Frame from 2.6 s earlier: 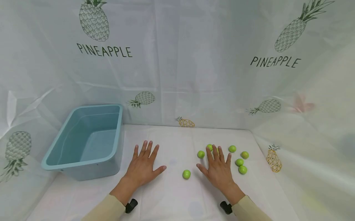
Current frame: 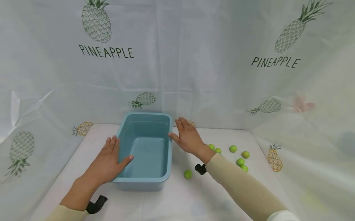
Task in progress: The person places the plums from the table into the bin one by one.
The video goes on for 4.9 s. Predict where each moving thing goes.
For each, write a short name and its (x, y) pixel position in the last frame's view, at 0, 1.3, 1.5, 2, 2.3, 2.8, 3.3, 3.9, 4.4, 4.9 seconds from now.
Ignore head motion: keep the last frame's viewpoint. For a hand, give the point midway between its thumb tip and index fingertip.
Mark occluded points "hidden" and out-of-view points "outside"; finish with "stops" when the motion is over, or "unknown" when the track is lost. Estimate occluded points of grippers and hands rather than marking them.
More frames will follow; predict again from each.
light blue plastic bin: (144, 150) (162, 158) (164, 157) (167, 150) stops
green plum: (188, 174) hidden hidden hidden hidden hidden hidden (203, 151) (204, 132) (174, 136)
left hand: (123, 150) (139, 139) (138, 139) (135, 140) (135, 140) (135, 140) (135, 141) (139, 142) (142, 143) (144, 140)
right hand: (173, 128) (181, 129) (182, 129) (194, 136) (196, 151) (189, 173) (191, 173) (207, 154) (209, 135) (176, 137)

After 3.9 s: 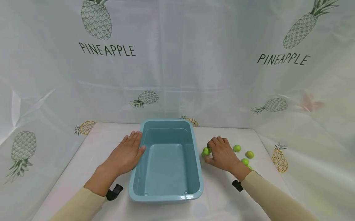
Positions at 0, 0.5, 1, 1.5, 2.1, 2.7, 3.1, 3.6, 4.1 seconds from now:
green plum: (206, 151) (208, 132) (177, 136) (168, 145) (168, 148) (168, 149) (168, 158) stops
left hand: (141, 142) (145, 143) (147, 140) stops
right hand: (210, 154) (212, 135) (179, 138) (170, 147) (171, 150) (170, 150) (171, 149) (173, 142) (204, 131)

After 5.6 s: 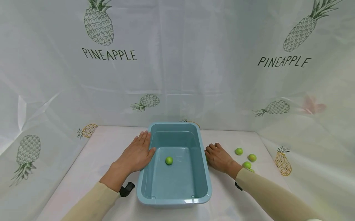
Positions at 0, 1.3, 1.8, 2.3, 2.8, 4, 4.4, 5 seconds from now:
green plum: hidden (215, 132) (196, 130) (181, 137) (178, 141) (176, 145) (175, 155) (175, 155)
right hand: (210, 159) (219, 134) (200, 131) (185, 138) (182, 141) (179, 146) (179, 145) (194, 133)

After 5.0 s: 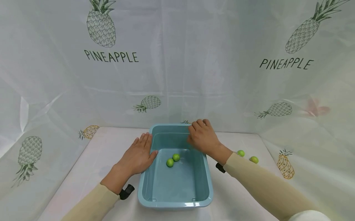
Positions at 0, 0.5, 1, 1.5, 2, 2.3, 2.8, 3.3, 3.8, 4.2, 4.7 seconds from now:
green plum: (227, 165) (227, 165) (227, 165) (227, 164) (227, 163) (227, 164) (223, 164) (221, 157) (219, 154) (215, 143) (200, 131)
right hand: (195, 135) (222, 136) (232, 157) (233, 167) (233, 168) (233, 169) (228, 167) (226, 160) (224, 156) (221, 145) (204, 134)

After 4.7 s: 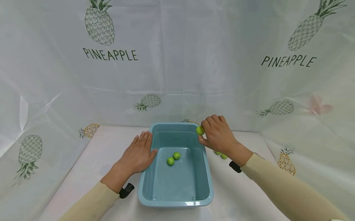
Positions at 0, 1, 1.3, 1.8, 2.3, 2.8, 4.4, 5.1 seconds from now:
green plum: (200, 130) (178, 150) (178, 150) (178, 152) (169, 203) stops
right hand: (205, 133) (184, 152) (184, 153) (184, 154) (183, 154) (185, 151) (230, 158) (229, 157)

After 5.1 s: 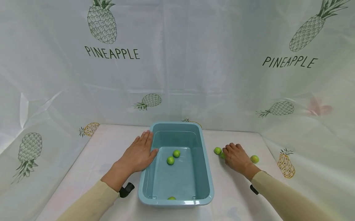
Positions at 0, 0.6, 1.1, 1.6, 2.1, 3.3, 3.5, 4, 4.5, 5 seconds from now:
green plum: (224, 155) (223, 156) (224, 154) (222, 144) (206, 129) (187, 136) (187, 136) (187, 136) (186, 146) (189, 149)
right hand: (229, 158) (230, 158) (229, 157) (227, 146) (213, 131) (191, 138) stops

